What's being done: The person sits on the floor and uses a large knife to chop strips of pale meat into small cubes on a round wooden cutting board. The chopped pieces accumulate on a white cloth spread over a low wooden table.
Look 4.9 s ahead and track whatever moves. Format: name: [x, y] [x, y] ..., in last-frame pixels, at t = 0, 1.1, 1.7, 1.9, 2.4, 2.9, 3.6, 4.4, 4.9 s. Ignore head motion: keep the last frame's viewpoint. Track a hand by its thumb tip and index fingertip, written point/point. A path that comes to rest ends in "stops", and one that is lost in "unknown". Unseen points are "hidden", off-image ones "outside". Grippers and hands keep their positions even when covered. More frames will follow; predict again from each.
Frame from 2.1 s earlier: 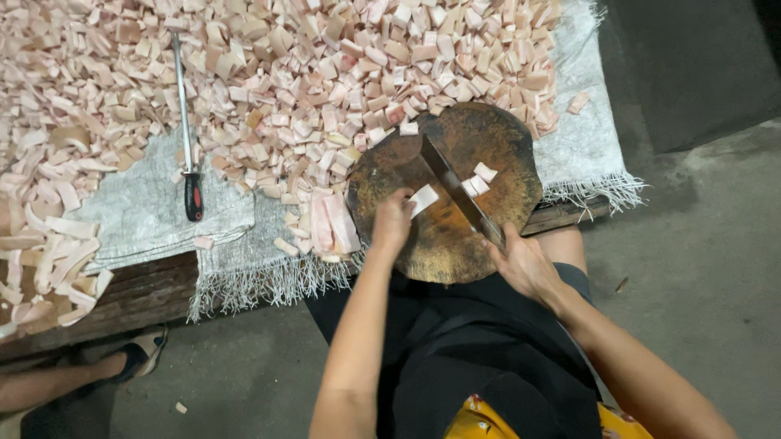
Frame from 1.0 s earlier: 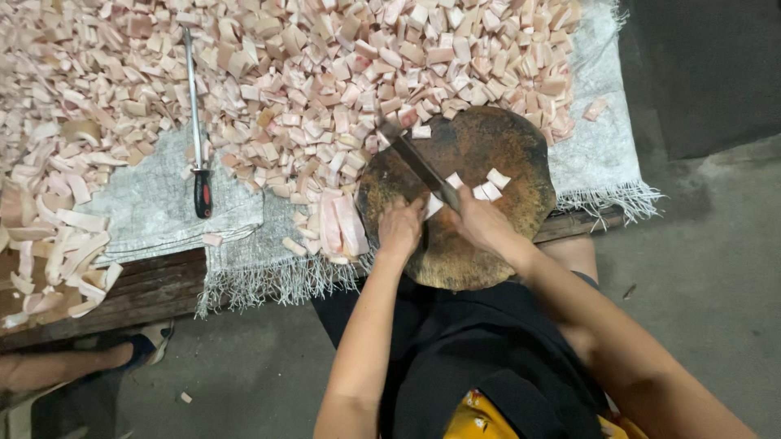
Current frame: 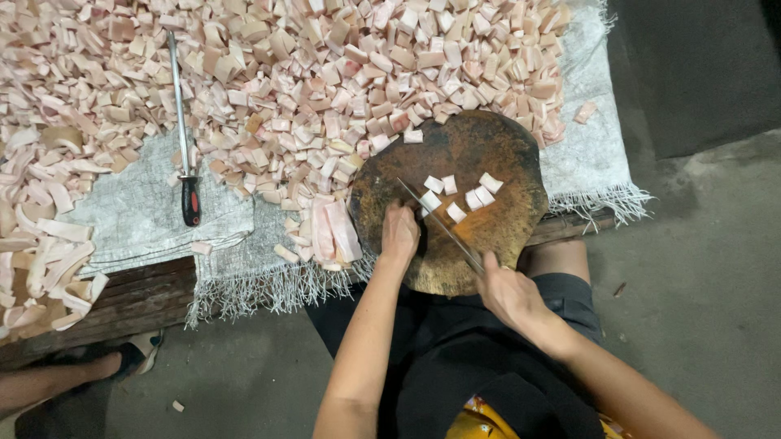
large cleaver knife: [439, 223] [450, 225] [413, 190] [399, 172] [437, 195] [452, 241] [403, 169] [442, 227] [468, 204]
left hand: [410, 214]/[415, 206] [410, 217]/[411, 203] [407, 221]/[415, 203] [406, 222]/[414, 206] [410, 231]/[410, 212] [405, 216]/[408, 201] [415, 221]/[411, 206] [330, 247]/[315, 243] [308, 231]/[304, 218]
right hand: [481, 277]/[491, 264] [491, 284]/[505, 274] [451, 243]/[463, 231] [433, 217]/[441, 206] [475, 255]/[489, 244] [487, 299]/[504, 289] [435, 218]/[448, 210] [482, 281]/[496, 276] [499, 264]/[518, 257]

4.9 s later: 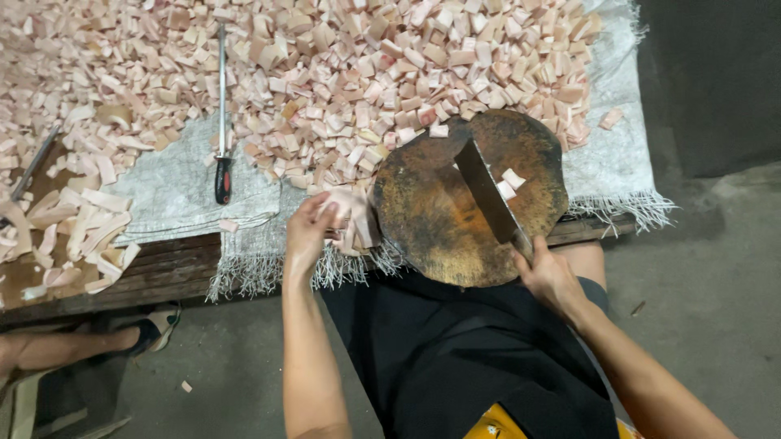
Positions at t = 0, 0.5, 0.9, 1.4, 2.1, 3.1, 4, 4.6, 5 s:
large cleaver knife: [487, 193] [484, 196] [480, 191] [465, 190] [471, 199] [446, 182] [448, 169] [449, 209] [422, 166]
long pale meat strip: [342, 205] [433, 197] [426, 199] [425, 202] [418, 205] [416, 208] [422, 201] [414, 208] [414, 210]
left hand: [332, 208]/[328, 196] [407, 213]/[401, 195] [443, 194]/[441, 177] [441, 189]/[444, 182] [432, 200]/[432, 189] [432, 198]/[433, 195] [429, 213]/[420, 192] [423, 197]/[425, 189] [424, 200]/[427, 190]
right hand: [515, 252]/[534, 247] [511, 254]/[525, 240] [506, 249]/[524, 243] [495, 245]/[509, 240] [500, 249]/[518, 244] [475, 234]/[492, 225] [481, 222]/[496, 218] [482, 265]/[496, 251] [454, 215]/[468, 206]

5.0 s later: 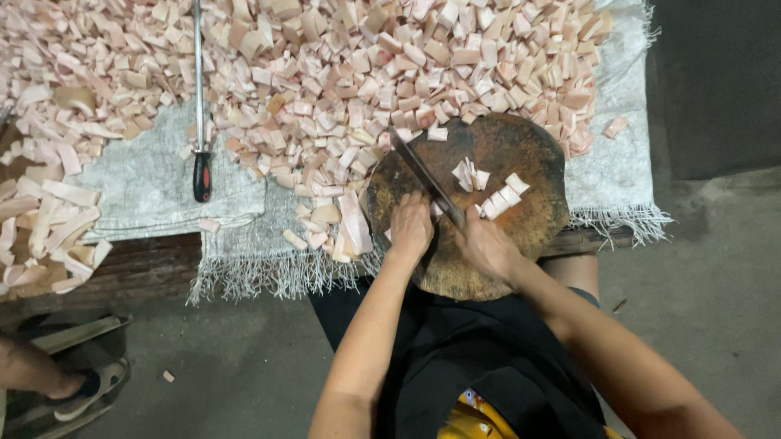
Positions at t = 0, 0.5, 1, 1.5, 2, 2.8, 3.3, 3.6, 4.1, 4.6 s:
large cleaver knife: [425, 177] [453, 176] [463, 187] [453, 238] [442, 224] [441, 212] [444, 236] [441, 226] [411, 171] [454, 199]
long pale meat strip: [414, 221] [426, 221] [390, 242] [414, 219] [423, 215] [413, 221] [417, 216] [422, 214] [421, 216] [420, 210]
left hand: [424, 211]/[428, 199] [430, 234]/[426, 203] [435, 188]/[435, 177] [413, 217]/[413, 202] [415, 217]/[419, 204] [417, 239]/[404, 205] [413, 221]/[412, 204] [413, 216]/[417, 202] [419, 224]/[419, 206] [420, 227]/[408, 201]
right hand: [457, 231]/[472, 222] [472, 238]/[483, 229] [487, 249]/[486, 245] [485, 295]/[499, 284] [479, 278]/[492, 265] [479, 263]/[494, 253] [479, 296]/[495, 286] [473, 284]/[489, 271] [437, 222]/[455, 207] [485, 259]/[499, 248]

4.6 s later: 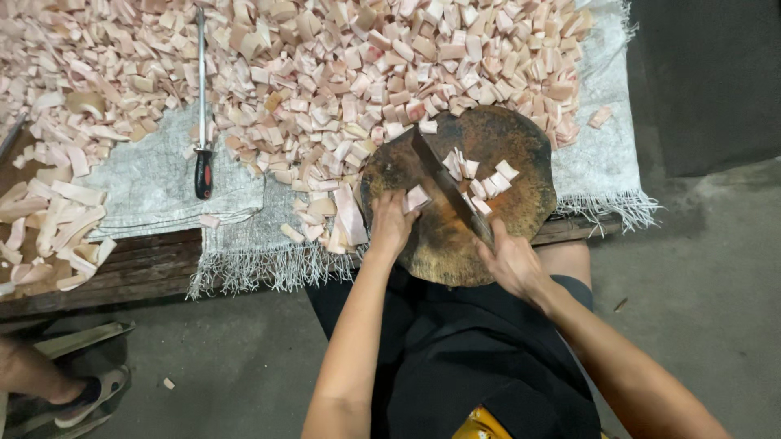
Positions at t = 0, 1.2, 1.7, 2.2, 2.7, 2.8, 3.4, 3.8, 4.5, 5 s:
large cleaver knife: [447, 183] [402, 160] [427, 169] [441, 230] [407, 190] [402, 183] [427, 202] [429, 194] [413, 210] [381, 172]
long pale meat strip: [415, 198] [417, 202] [407, 204] [410, 203] [411, 205] [411, 204] [404, 202] stops
left hand: [415, 215]/[403, 190] [419, 210]/[413, 200] [410, 222]/[391, 191] [403, 198]/[397, 199] [401, 211]/[403, 207] [400, 211]/[406, 196] [412, 207]/[398, 187] [397, 220]/[383, 195] [394, 212]/[393, 213] [397, 209]/[397, 202]
right hand: [478, 240]/[492, 229] [434, 212]/[445, 196] [466, 235]/[479, 227] [479, 288]/[491, 269] [442, 244]/[458, 231] [434, 234]/[447, 221] [463, 248]/[478, 233] [470, 255]/[483, 249] [449, 259]/[464, 246] [414, 219]/[432, 208]

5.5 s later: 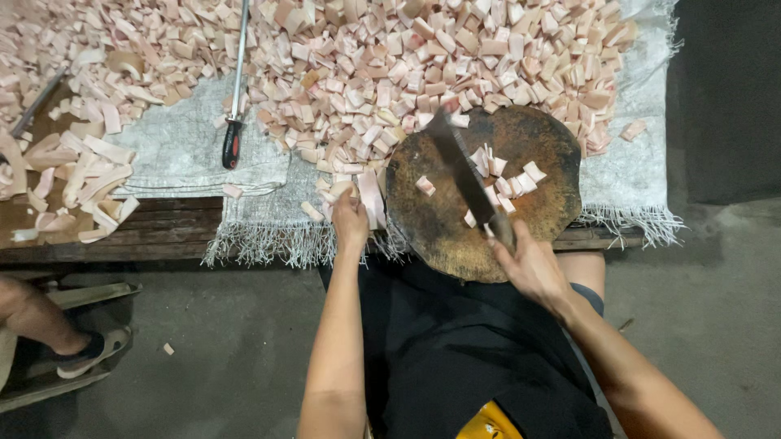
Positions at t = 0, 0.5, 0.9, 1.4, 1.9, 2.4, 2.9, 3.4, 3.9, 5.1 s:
large cleaver knife: [465, 174] [468, 212] [496, 191] [483, 193] [470, 203] [439, 159] [467, 164] [510, 159] [463, 207] [459, 199]
wide pale meat strip: [371, 199] [359, 195] [346, 194] [434, 187] [424, 193] [424, 197] [422, 196] [415, 200] [425, 193] [419, 202]
left hand: [363, 204]/[350, 185] [370, 211]/[346, 197] [341, 199]/[340, 187] [428, 199]/[417, 176] [440, 184]/[438, 178] [439, 187]/[441, 185] [450, 199]/[435, 166] [471, 187]/[467, 157] [424, 194]/[426, 177] [429, 189]/[431, 182]
right hand: [496, 243]/[507, 240] [501, 263]/[517, 255] [515, 253]/[534, 252] [508, 256]/[524, 251] [496, 259]/[514, 241] [462, 209]/[480, 199] [498, 213]/[511, 213] [530, 229]/[544, 234] [491, 259]/[507, 258] [486, 255]/[505, 244]

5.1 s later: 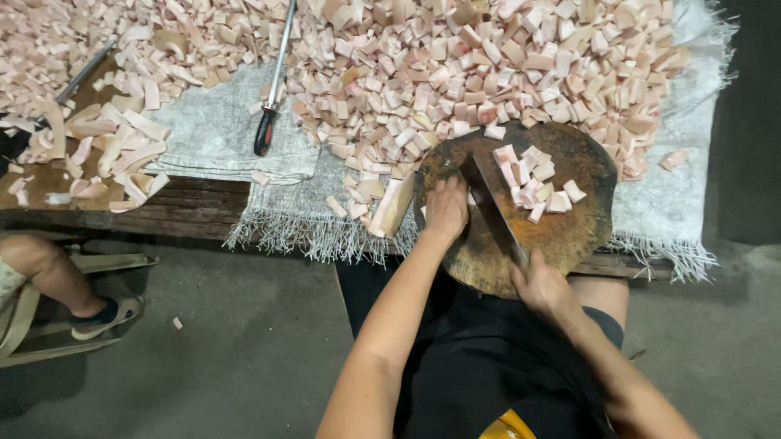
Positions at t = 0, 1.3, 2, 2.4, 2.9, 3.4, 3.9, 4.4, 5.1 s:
large cleaver knife: [491, 207] [486, 213] [476, 186] [461, 148] [504, 182] [482, 236] [457, 178] [484, 225] [500, 222]
wide pale meat strip: [448, 205] [457, 198] [460, 199] [462, 197] [460, 193] [457, 205] [460, 206] [459, 207] [451, 205]
left hand: [461, 193]/[463, 187] [460, 196]/[463, 183] [465, 201]/[464, 185] [463, 204]/[460, 187] [453, 211]/[450, 183] [448, 213]/[453, 195] [450, 207]/[455, 198] [451, 214]/[453, 204] [453, 220]/[443, 179]
right hand: [511, 268]/[531, 259] [511, 272]/[528, 264] [493, 246]/[513, 242] [482, 203]/[499, 196] [526, 253]/[537, 252] [506, 297]/[525, 288] [479, 235]/[495, 223] [508, 292]/[523, 276] [526, 278]/[541, 260]

